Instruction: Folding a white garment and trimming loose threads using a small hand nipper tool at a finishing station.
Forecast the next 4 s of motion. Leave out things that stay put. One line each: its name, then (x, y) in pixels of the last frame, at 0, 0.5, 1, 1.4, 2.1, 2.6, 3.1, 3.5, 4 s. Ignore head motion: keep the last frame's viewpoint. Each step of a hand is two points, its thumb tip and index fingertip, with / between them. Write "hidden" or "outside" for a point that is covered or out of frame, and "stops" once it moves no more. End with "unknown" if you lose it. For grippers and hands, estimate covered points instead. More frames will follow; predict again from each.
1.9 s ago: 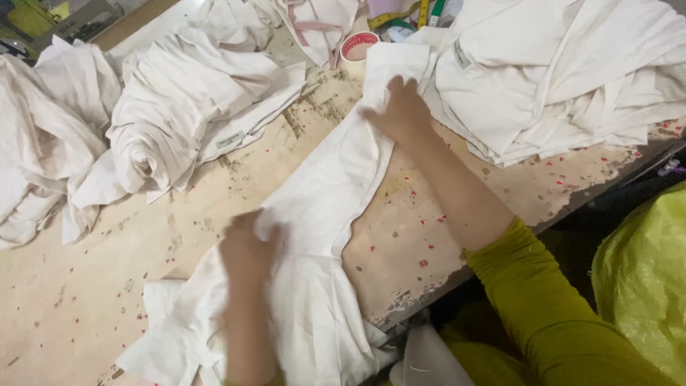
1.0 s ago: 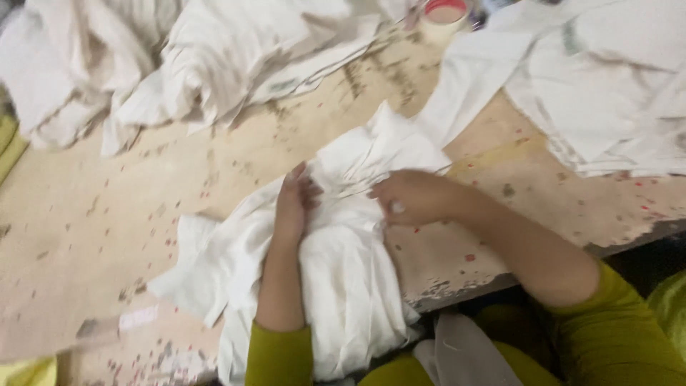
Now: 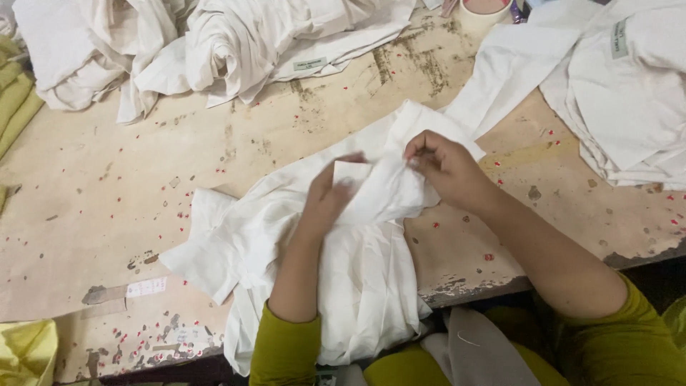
white long-sleeved shirt: (334, 244) (352, 239) (366, 226) (356, 216) (354, 219) (360, 217) (375, 213) (378, 210) (363, 233)
left hand: (349, 177)/(358, 154) (353, 175)/(373, 190) (393, 193)/(382, 204) (363, 177)/(347, 196) (274, 154)/(283, 151) (325, 160)/(325, 169) (333, 163)/(333, 171) (328, 157)/(322, 172) (379, 214)/(378, 217)
right hand: (411, 162)/(406, 158) (402, 164)/(398, 157) (488, 99)/(504, 99) (522, 71)/(571, 44) (553, 32)/(583, 8) (506, 48)/(528, 40) (582, 69)/(631, 24) (636, 19)/(629, 30) (400, 152)/(386, 134)

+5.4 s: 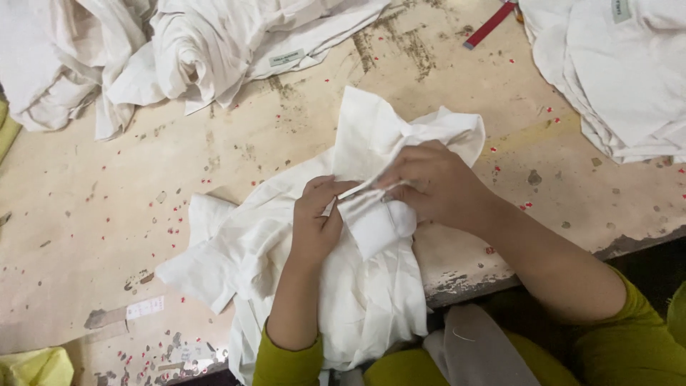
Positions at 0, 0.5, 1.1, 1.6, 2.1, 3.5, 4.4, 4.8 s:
white long-sleeved shirt: (341, 247) (332, 251) (340, 250) (341, 244) (324, 246) (326, 255) (331, 257) (336, 254)
left hand: (348, 194)/(359, 188) (302, 193)/(302, 157) (337, 202)/(343, 203) (337, 203)/(336, 193) (273, 184)/(282, 187) (351, 211)/(345, 191) (325, 198)/(333, 194) (338, 204)/(342, 202)
right hand: (382, 192)/(377, 185) (375, 236)/(368, 238) (387, 189)/(379, 166) (376, 210)/(381, 168) (376, 175)/(380, 151) (375, 206)/(372, 187) (371, 207)/(371, 198) (371, 199)/(368, 188)

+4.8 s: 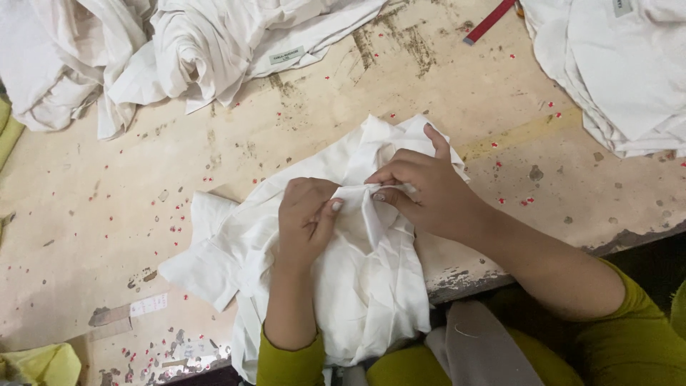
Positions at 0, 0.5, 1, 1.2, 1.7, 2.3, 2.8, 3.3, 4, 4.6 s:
white long-sleeved shirt: (339, 249) (331, 248) (321, 255) (325, 253) (326, 252) (333, 250) (333, 248) (336, 242) (347, 234) (342, 244)
left hand: (341, 199)/(345, 197) (301, 226)/(325, 201) (300, 194)/(296, 187) (300, 202)/(310, 213) (327, 202)/(335, 197) (334, 212)/(346, 202) (331, 204)/(328, 213) (366, 255)/(316, 173) (390, 250)/(356, 179) (326, 201)/(297, 199)
right hand: (374, 194)/(370, 183) (365, 212)/(361, 213) (357, 223)/(354, 228) (357, 224)/(355, 227) (360, 216)/(364, 214) (369, 199)/(358, 187) (372, 194)/(368, 190) (367, 203)/(363, 188) (378, 196)/(376, 183) (399, 155)/(400, 149)

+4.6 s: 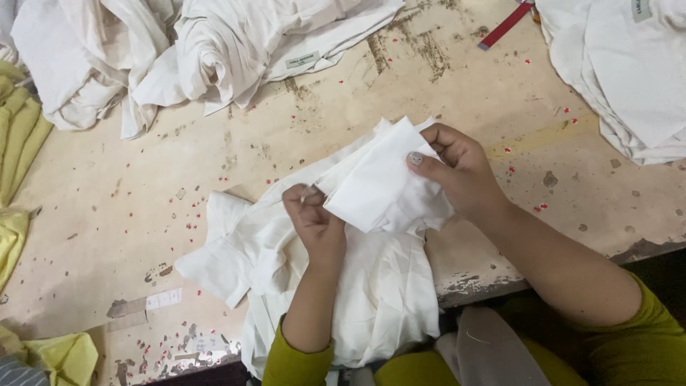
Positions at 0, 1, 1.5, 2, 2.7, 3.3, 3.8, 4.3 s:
white long-sleeved shirt: (352, 244) (348, 240) (342, 256) (342, 241) (337, 239) (349, 225) (337, 237) (445, 170)
left hand: (336, 201)/(308, 199) (340, 201)/(310, 178) (335, 229)/(335, 241) (329, 190)/(309, 160) (317, 194)/(332, 212) (322, 189)/(325, 163) (315, 190)/(316, 162) (431, 272)/(398, 230)
right hand: (410, 157)/(411, 152) (414, 153)/(419, 149) (413, 194)/(442, 211) (404, 165)/(420, 118) (412, 170)/(427, 189) (502, 104)/(501, 80) (388, 251)/(352, 234) (498, 68)/(497, 45)

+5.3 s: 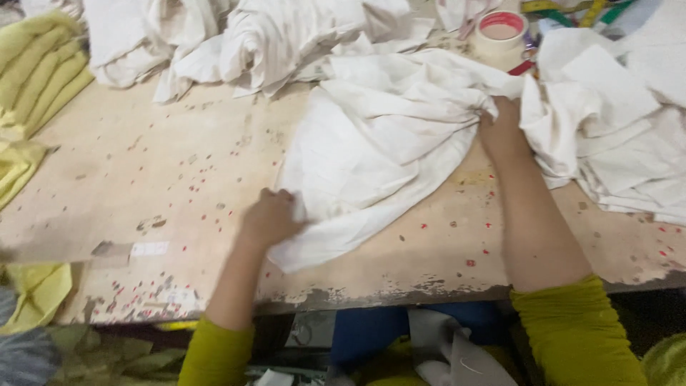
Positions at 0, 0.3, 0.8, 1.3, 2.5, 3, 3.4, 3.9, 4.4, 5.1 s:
white long-sleeved shirt: (381, 150) (342, 132) (380, 115) (394, 120) (440, 195) (455, 186) (473, 166) (403, 107) (436, 173) (442, 200)
left hand: (314, 227)/(294, 200) (178, 121)/(173, 120) (318, 155)/(306, 160) (230, 67)/(257, 82) (448, 132)/(439, 135) (445, 121)/(429, 116) (283, 74)/(293, 78) outside/(66, 17) (140, 122)/(137, 128) (344, 191)/(330, 158)
right hand: (485, 109)/(490, 95) (483, 107)/(489, 99) (484, 108)/(488, 100) (489, 109)/(492, 98) (461, 135)/(462, 96) (457, 132)/(490, 65) (654, 87)/outside outside outside (568, 202)/(594, 193)

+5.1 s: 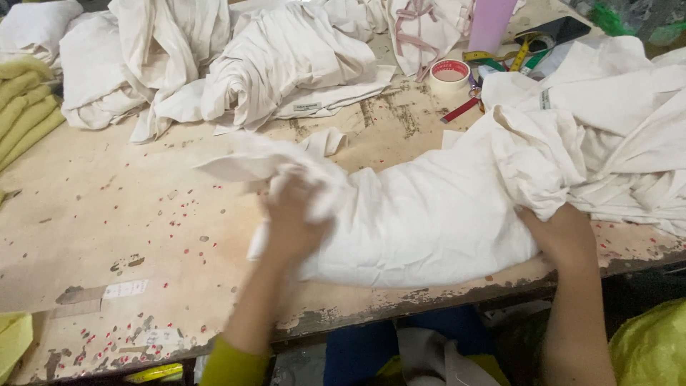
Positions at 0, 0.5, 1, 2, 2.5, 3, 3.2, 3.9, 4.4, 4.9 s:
white long-sleeved shirt: (418, 209) (383, 172) (382, 191) (386, 230) (620, 128) (566, 146) (572, 147) (543, 130) stops
white shirt: (289, 56) (289, 56) (289, 56) (289, 56) (289, 56) (289, 56) (289, 56) (290, 54) (313, 80) (327, 108)
left hand: (329, 214)/(314, 185) (399, 238)/(389, 226) (368, 176)/(348, 149) (339, 166)/(329, 159) (351, 174)/(347, 162) (340, 201)/(341, 189) (353, 212)/(348, 190) (355, 210)/(347, 183) (350, 208)/(345, 184) (348, 207)/(351, 200)
right hand: (517, 207)/(536, 200) (350, 206)/(346, 174) (355, 222)/(362, 210) (397, 162)/(404, 143) (671, 114)/outside (606, 83)/(594, 73) (549, 75)/(546, 64) (341, 57)/(340, 45) (349, 136)/(348, 117) (363, 185)/(368, 187)

